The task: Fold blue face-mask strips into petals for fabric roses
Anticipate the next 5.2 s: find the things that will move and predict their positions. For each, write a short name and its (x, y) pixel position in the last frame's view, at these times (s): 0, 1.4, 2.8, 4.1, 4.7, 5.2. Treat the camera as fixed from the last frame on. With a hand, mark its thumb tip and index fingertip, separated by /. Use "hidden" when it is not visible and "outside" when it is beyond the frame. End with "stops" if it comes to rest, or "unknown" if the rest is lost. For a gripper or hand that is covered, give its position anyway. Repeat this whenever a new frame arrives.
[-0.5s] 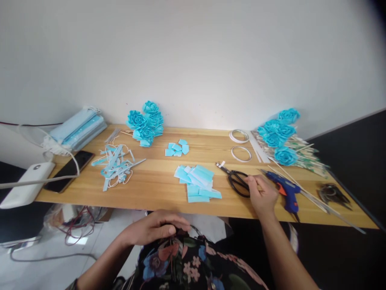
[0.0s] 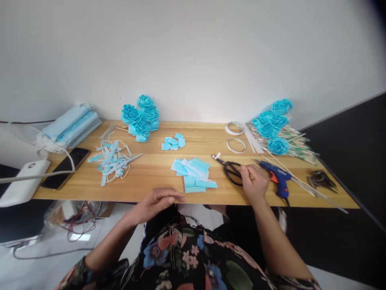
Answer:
white and light-blue mask fabric piece: (199, 167) (199, 167) (199, 167) (203, 163) (193, 147) (191, 145)
left hand: (175, 198)/(184, 199) (140, 127)/(115, 105) (157, 138)/(155, 122) (196, 160)/(196, 163) (193, 148)/(190, 152) (191, 147)/(189, 152)
right hand: (242, 168)/(238, 173) (239, 169)/(236, 174) (238, 170)/(236, 177) (211, 161)/(207, 161) (202, 146)/(200, 150) (194, 140)/(193, 144)

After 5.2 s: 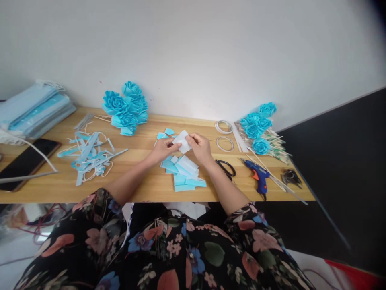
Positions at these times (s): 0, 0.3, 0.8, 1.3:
white and light-blue mask fabric piece: (183, 142) (181, 144) (180, 136) (189, 130)
left hand: (182, 144)/(179, 148) (182, 142)/(178, 146) (177, 133)/(176, 141) (182, 155)/(176, 159)
right hand: (186, 136)/(185, 141) (188, 139)/(184, 136) (189, 144)/(182, 141) (194, 137)/(191, 135)

